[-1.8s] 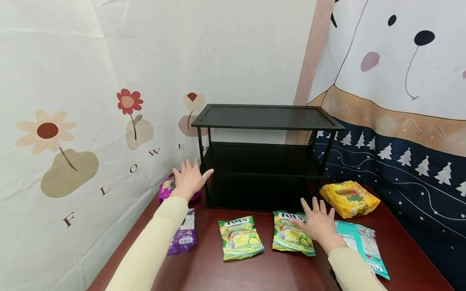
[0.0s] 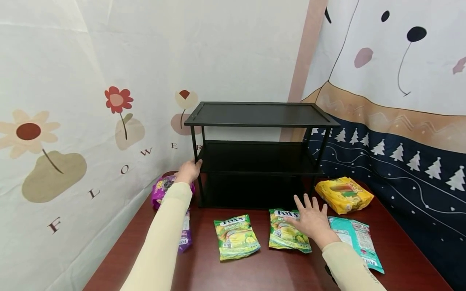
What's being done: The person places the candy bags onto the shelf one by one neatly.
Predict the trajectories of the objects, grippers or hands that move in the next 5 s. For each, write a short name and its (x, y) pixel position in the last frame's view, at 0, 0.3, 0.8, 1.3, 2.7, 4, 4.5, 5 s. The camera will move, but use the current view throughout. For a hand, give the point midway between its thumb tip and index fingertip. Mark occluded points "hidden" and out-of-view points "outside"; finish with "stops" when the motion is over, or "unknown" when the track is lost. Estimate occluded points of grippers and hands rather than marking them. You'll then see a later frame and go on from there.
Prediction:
green Fox's candy bag: (288, 230) (288, 230) (288, 230) (289, 231) (288, 230) (283, 214) (280, 205) (279, 195)
right hand: (284, 208) (282, 209) (279, 218) (286, 220) (291, 227) (287, 209) (284, 202) (286, 193)

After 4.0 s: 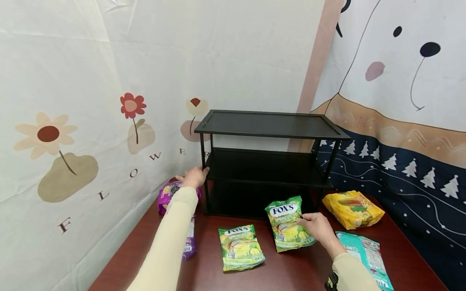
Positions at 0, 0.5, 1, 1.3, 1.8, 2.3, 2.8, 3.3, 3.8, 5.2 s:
green Fox's candy bag: (290, 225) (286, 215) (286, 205) (288, 198) (291, 186) (295, 175) (296, 166) (298, 155) (302, 145) (309, 118)
right hand: (294, 220) (291, 213) (293, 203) (295, 197) (298, 187) (301, 179) (302, 168) (305, 157) (308, 146) (317, 113)

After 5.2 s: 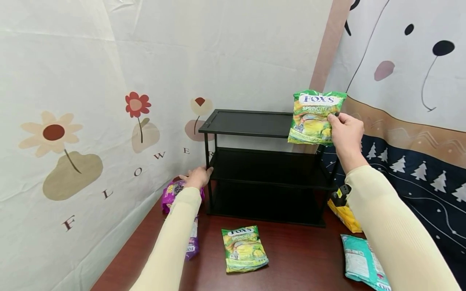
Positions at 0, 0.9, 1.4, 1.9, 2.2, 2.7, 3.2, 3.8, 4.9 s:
green Fox's candy bag: (315, 118) (303, 127) (304, 127) (304, 127) (306, 127) (307, 126) (306, 126) stops
right hand: (324, 113) (311, 111) (299, 128) (302, 133) (302, 133) (303, 135) (299, 136) stops

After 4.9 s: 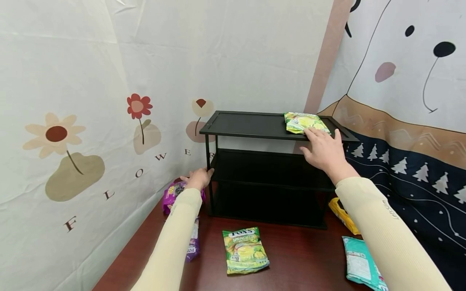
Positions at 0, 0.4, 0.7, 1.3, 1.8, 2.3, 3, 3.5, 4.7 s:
right hand: (298, 139) (298, 139) (305, 138) (321, 130) (340, 128) (349, 133) (349, 143) (342, 156) (328, 180)

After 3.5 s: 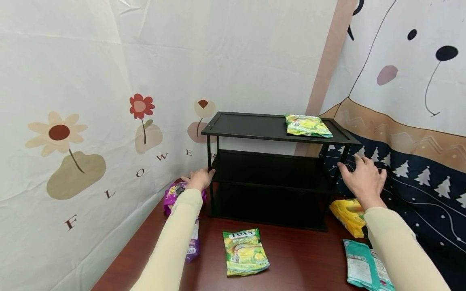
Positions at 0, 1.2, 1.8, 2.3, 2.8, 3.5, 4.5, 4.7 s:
right hand: (343, 158) (329, 182) stops

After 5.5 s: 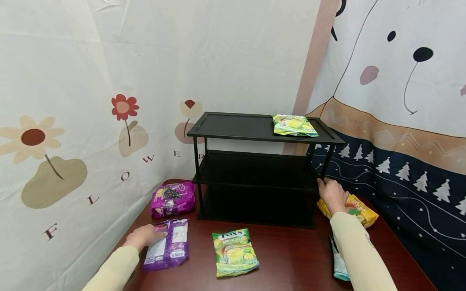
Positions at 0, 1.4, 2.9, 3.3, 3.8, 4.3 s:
purple Fox's candy bag: (167, 243) (170, 243) (179, 244) stops
left hand: (153, 234) (157, 227) (170, 212) (167, 225) (173, 235) (180, 235)

